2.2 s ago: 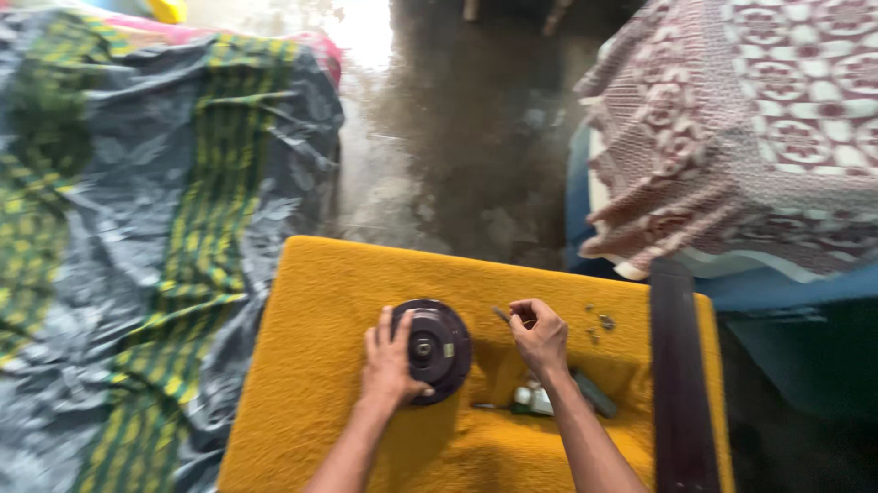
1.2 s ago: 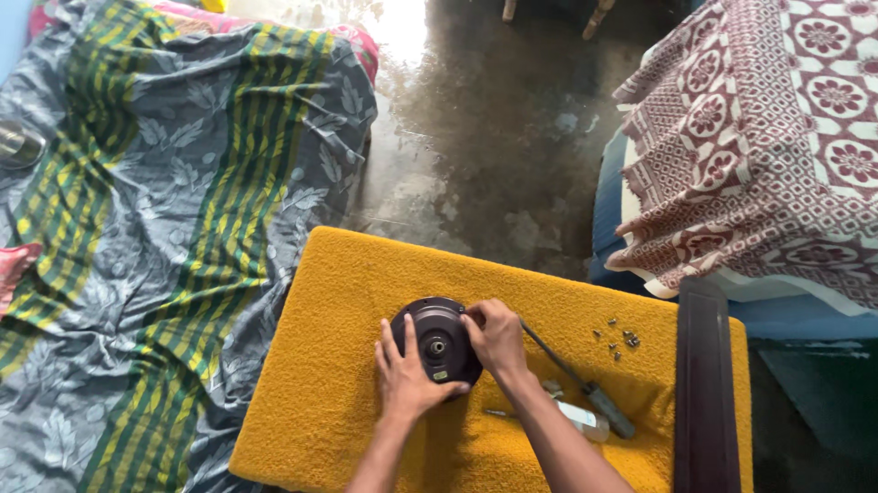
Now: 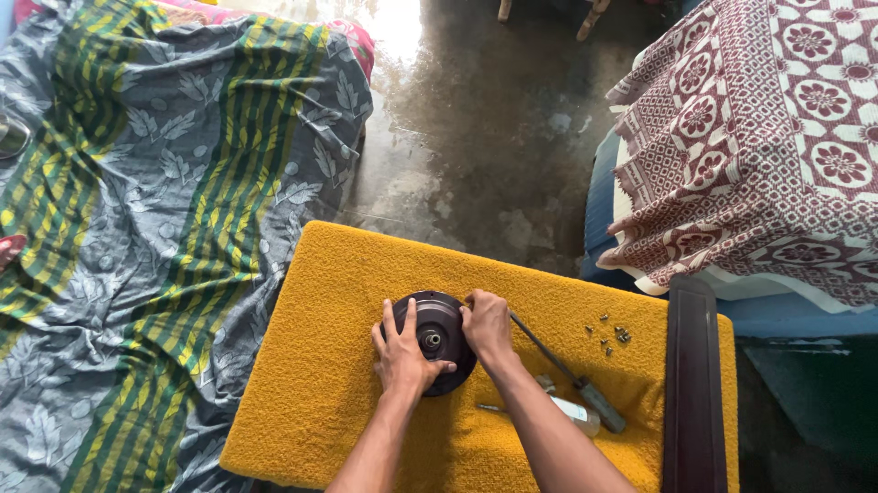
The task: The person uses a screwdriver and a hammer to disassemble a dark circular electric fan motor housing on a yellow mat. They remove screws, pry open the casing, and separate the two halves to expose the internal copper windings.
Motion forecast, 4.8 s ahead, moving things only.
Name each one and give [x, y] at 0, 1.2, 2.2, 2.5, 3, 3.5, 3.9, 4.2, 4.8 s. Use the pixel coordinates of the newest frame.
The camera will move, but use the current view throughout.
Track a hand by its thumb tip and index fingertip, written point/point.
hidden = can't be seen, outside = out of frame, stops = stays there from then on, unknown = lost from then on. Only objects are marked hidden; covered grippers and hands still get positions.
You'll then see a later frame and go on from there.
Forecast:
right hand: [462, 305]/[468, 297] [463, 311]/[457, 309] [466, 310]/[459, 310] [463, 312]/[470, 312] [460, 313]/[471, 316] [459, 314]/[468, 315] [467, 309]/[471, 305] [465, 314]/[458, 305] [463, 317]/[463, 311]

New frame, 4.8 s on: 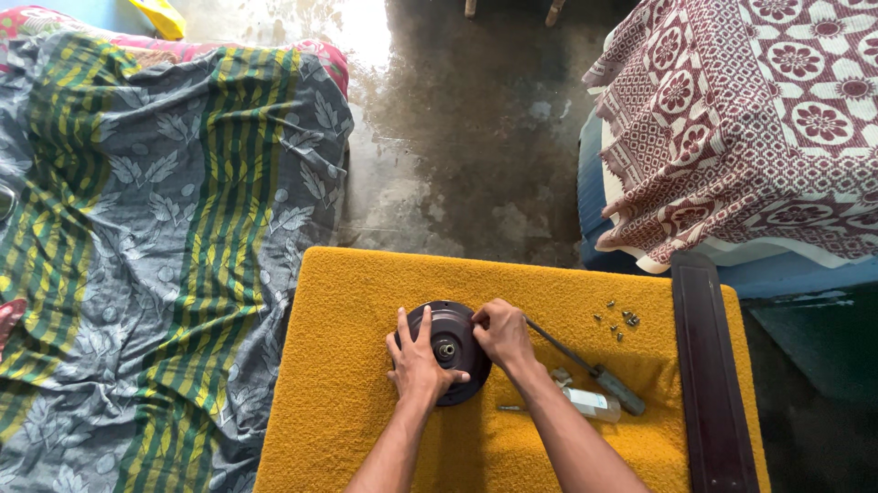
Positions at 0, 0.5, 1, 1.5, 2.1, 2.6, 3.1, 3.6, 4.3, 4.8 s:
dark round fan motor housing: [446, 353] [445, 352] [446, 350] [452, 350] [452, 356] [439, 357] [437, 362] [445, 351] [409, 359] [410, 367]
left hand: [467, 381]/[427, 309] [467, 381]/[427, 307] [468, 381]/[427, 305] [472, 380]/[431, 306] [469, 386]/[425, 311] [442, 378]/[387, 321] [398, 336]/[398, 333] [442, 363]/[387, 310] [386, 362]/[367, 312] [394, 373]/[366, 320]
right hand: [478, 325]/[476, 319] [475, 319]/[481, 317] [474, 320]/[475, 316] [497, 325]/[494, 320] [605, 335]/[603, 329] [476, 347]/[485, 342] [475, 355]/[478, 345] [472, 368]/[480, 346] [500, 380]/[505, 362] [591, 363]/[595, 369]

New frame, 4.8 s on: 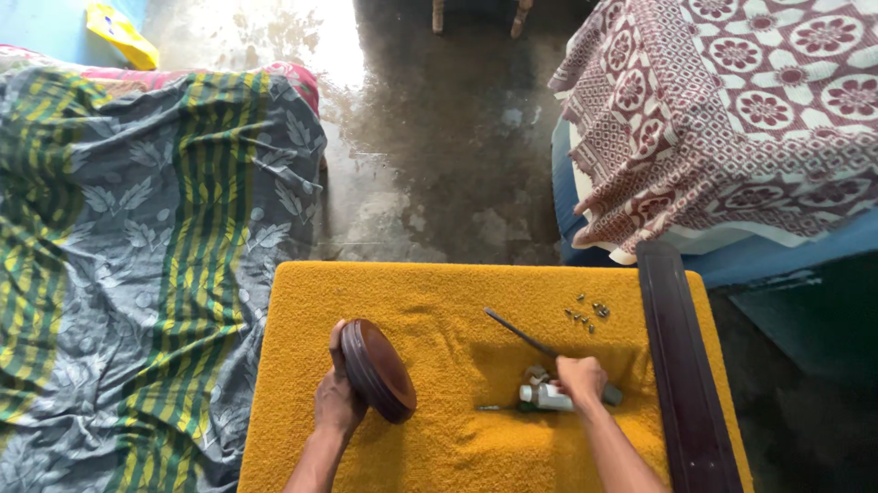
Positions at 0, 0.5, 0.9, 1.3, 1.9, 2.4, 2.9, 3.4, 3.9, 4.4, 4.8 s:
large screwdriver with gray-green handle: [554, 356] [555, 366] [555, 398] [454, 361] [403, 365] [395, 374] [408, 376] [407, 367] [399, 368] [395, 363] [415, 377]
left hand: [365, 378]/[331, 328] [365, 382]/[349, 324] [365, 378]/[351, 323] [358, 370]/[348, 321] [355, 357]/[346, 316] [355, 359]/[347, 319] [356, 359]/[346, 312] [352, 355]/[341, 313] [355, 352]/[339, 316] [357, 356]/[335, 323] [390, 368]/[326, 341]
right hand: [561, 353]/[566, 359] [545, 350]/[538, 345] [552, 406]/[541, 414] [472, 407]/[468, 422] [428, 409]/[435, 426] [423, 408]/[431, 423] [428, 415]/[437, 424] [432, 405]/[441, 418] [426, 401]/[436, 416] [422, 396]/[430, 407] [435, 412]/[446, 420]

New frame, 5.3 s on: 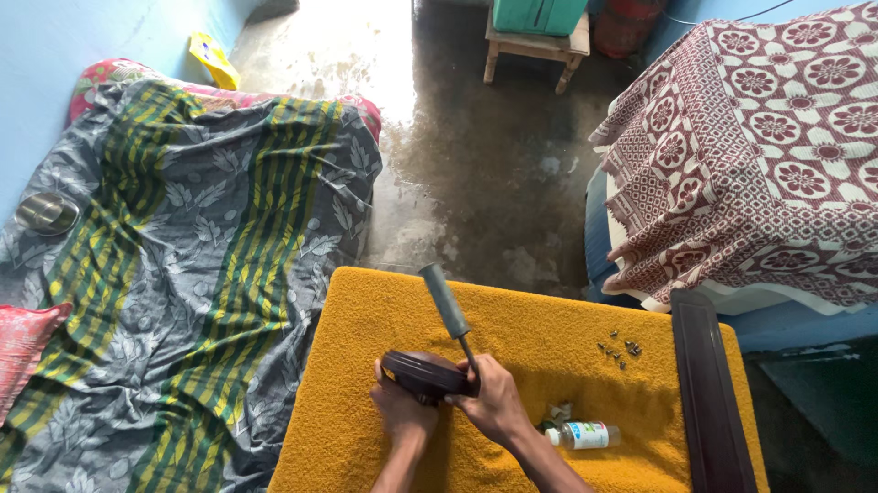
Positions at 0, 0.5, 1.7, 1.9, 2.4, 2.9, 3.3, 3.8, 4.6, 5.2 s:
dark round fan motor housing: [427, 375] [432, 372] [430, 360] [432, 360] [434, 362] [415, 368] [427, 363] [428, 362] [422, 364] [418, 358]
large screwdriver with gray-green handle: [460, 334] [440, 327] [463, 367] [467, 370] [466, 368] [453, 378] [465, 379] [463, 378] [472, 373] [485, 368]
left hand: [448, 398]/[381, 357] [445, 386]/[440, 349] [444, 375]/[428, 347] [441, 375]/[426, 349] [450, 375]/[436, 350] [431, 376]/[411, 344] [441, 376]/[423, 338] [446, 371]/[433, 347] [437, 381]/[425, 347] [432, 378]/[419, 343]
right hand: [452, 396]/[465, 372] [445, 373]/[459, 365] [480, 400]/[488, 416] [483, 401]/[494, 417] [484, 400]/[486, 396] [468, 408]/[468, 399] [478, 411]/[479, 401] [476, 411]/[477, 400] [484, 407]/[485, 399] [497, 398]/[490, 400]

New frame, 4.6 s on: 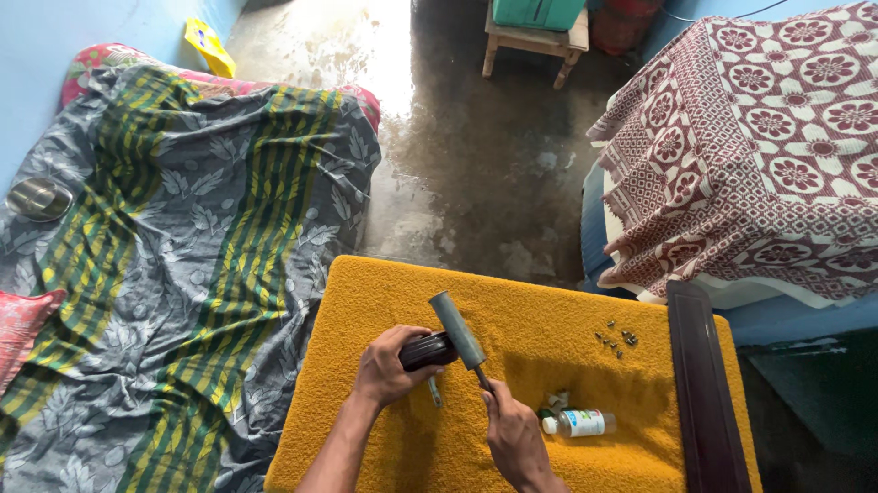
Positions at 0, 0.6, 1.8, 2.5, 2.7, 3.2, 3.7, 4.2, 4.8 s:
dark round fan motor housing: [425, 352] [422, 346] [429, 344] [439, 339] [444, 336] stops
large screwdriver with gray-green handle: [475, 362] [487, 357] [466, 357] [470, 356] [477, 353] [486, 347] [493, 351] [485, 349] [484, 355]
left hand: [440, 369]/[429, 335] [435, 366]/[422, 332] [442, 356]/[426, 328] [461, 347]/[427, 305] [464, 345]/[430, 296] [460, 358]/[437, 308] [453, 350]/[449, 327] [460, 351]/[447, 313] [451, 354]/[434, 318]
right hand: [487, 394]/[488, 387] [498, 387]/[492, 389] [479, 384]/[476, 384] [483, 387]/[483, 378] [486, 380]/[487, 371] [495, 376]/[494, 368] [504, 380]/[502, 372] [496, 379]/[498, 366] [493, 384]/[493, 371]

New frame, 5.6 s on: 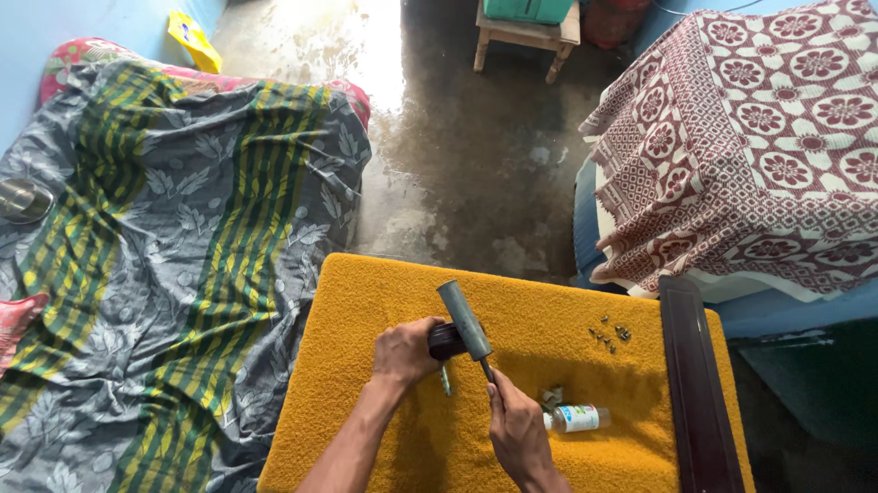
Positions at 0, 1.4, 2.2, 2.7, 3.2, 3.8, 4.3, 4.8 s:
left hand: [442, 350]/[441, 323] [443, 367]/[426, 327] [437, 350]/[433, 321] [445, 359]/[432, 322] [441, 363]/[418, 315] [457, 368]/[432, 327] [450, 360]/[434, 319] [444, 349]/[431, 328]

